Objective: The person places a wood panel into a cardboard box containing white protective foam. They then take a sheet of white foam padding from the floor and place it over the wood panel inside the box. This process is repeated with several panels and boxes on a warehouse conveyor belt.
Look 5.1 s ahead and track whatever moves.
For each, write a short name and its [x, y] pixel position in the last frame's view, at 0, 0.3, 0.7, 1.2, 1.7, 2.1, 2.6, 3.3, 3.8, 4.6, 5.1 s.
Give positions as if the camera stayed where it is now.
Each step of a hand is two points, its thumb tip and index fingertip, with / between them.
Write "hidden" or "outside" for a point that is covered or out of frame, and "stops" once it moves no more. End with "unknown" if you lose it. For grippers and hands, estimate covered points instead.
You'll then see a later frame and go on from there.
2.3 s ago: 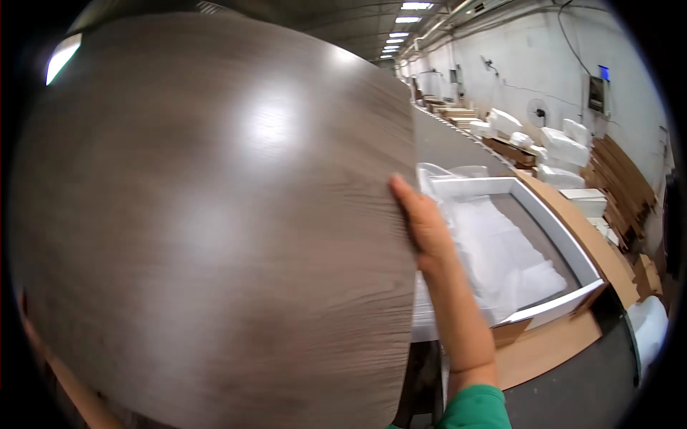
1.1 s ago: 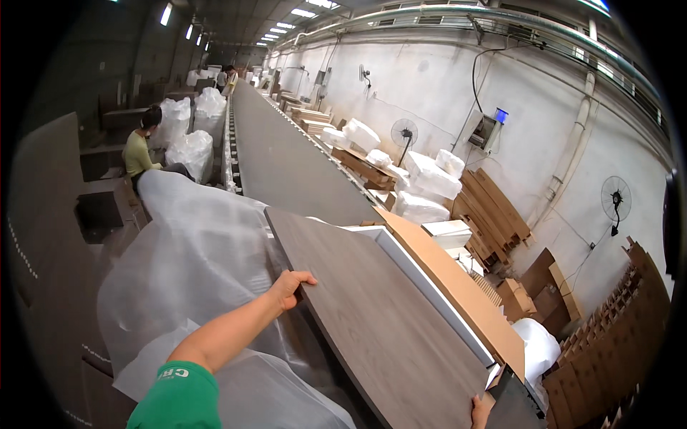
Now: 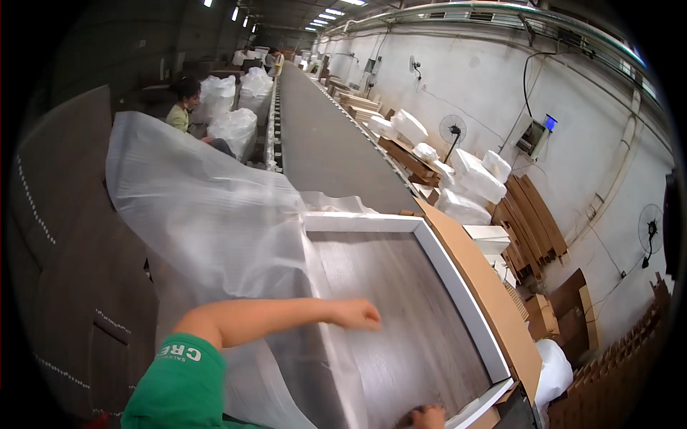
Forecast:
grey wood-grain panel: [386, 316] [384, 318] [391, 289] stops
left hand: [371, 333]/[370, 323] outside/[325, 417] [220, 411]/[229, 397] outside unknown
right hand: [408, 414]/[421, 407] [397, 413]/[416, 398] outside unknown

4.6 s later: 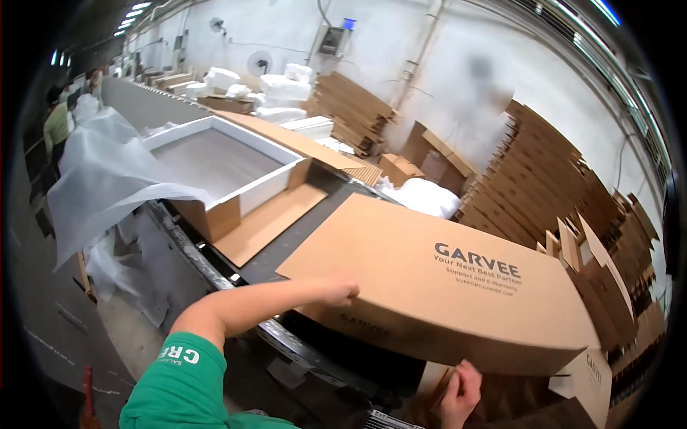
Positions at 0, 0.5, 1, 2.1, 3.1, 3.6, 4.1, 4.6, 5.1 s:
foam-lined GARVEE cardboard box: [445, 290] [414, 269] [380, 262] [375, 264] [389, 273] [408, 291] [448, 319] stops
left hand: [351, 304]/[353, 297] [302, 286]/[314, 277] [317, 163]/[317, 157] [310, 225]/[317, 215] [295, 310]/[313, 303] [310, 302]/[314, 297] [335, 420]/[346, 419] outside outside
right hand: [458, 374]/[459, 367] [427, 325]/[433, 334] [468, 275]/[474, 263] [445, 296]/[440, 276] [370, 301]/[369, 304] [407, 332]/[414, 334] unknown

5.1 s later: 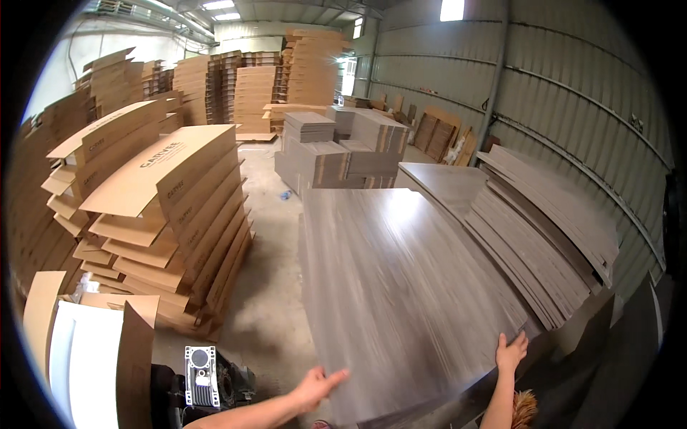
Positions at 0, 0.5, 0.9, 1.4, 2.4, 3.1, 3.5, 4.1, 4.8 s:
grey wood-grain panel: [408, 284] [368, 299] [243, 325] hidden hidden hidden hidden hidden hidden
left hand: [347, 376]/[340, 381] [317, 370]/[329, 368] [276, 409]/[291, 405] unknown
right hand: [504, 337]/[523, 334] [510, 354]/[521, 357] [389, 284]/[405, 272] [143, 281]/[153, 265] [68, 319]/[76, 322] [85, 339]/[83, 332] [102, 343]/[87, 327] [91, 332]/[83, 319] [86, 378]/[76, 372]

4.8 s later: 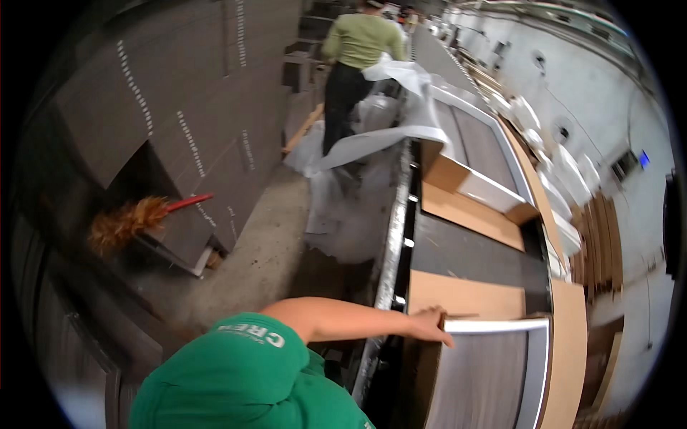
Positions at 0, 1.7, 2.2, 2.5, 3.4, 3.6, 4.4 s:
foam-lined GARVEE cardboard box: [483, 381] hidden hidden hidden hidden [489, 366] [489, 366]
white translucent foam sheet: [317, 172] [317, 172] [317, 172] [315, 170] [304, 158] [309, 173] [452, 401]
left hand: [450, 344]/[440, 318] [310, 173]/[311, 173] [299, 170]/[299, 169] [312, 194]/[311, 195] [353, 179]/[355, 181] [345, 209]/[358, 209] [531, 344]/[539, 341]
right hand: outside [354, 168]/[357, 169] [329, 181]/[331, 185] [323, 166]/[323, 168] [346, 225]/[347, 225] [351, 259]/[348, 261] outside

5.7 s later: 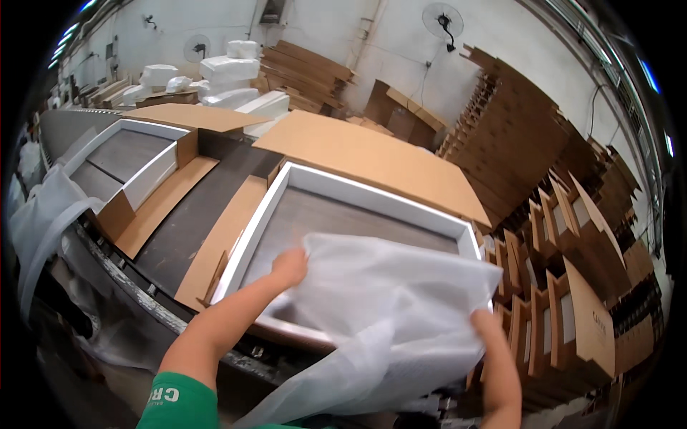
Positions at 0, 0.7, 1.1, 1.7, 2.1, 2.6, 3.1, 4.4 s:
white translucent foam sheet: [386, 322] [398, 288] [414, 253] [390, 258] [448, 252] [405, 349] [439, 317] hidden
left hand: [304, 258]/[301, 260] [342, 269]/[333, 269] [399, 291]/[401, 286] [336, 269]/[332, 256] [357, 348]/[338, 355] [322, 346]/[325, 356] [325, 299]/[328, 287] unknown
right hand: [475, 318]/[476, 321] [389, 248]/[392, 235] [384, 229]/[389, 225] [402, 268]/[406, 255] [461, 330]/[460, 336] [462, 360]/[455, 365] [461, 368]/[463, 371] unknown

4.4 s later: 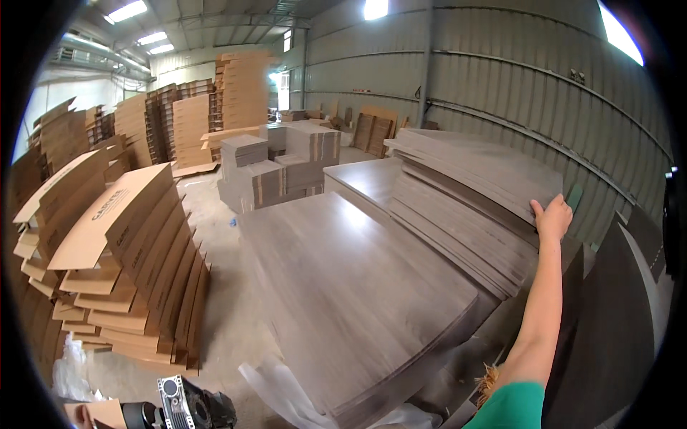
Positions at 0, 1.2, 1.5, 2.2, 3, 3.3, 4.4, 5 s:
grey wood-grain panel: [488, 161] [493, 155] [490, 155] [498, 170] [503, 183] [485, 199] [192, 312] hidden
right hand: [537, 202]/[561, 195] [510, 192]/[530, 183] [522, 200]/[530, 185] [599, 252]/[597, 242] [622, 270]/[617, 267] [602, 359]/[568, 313] unknown

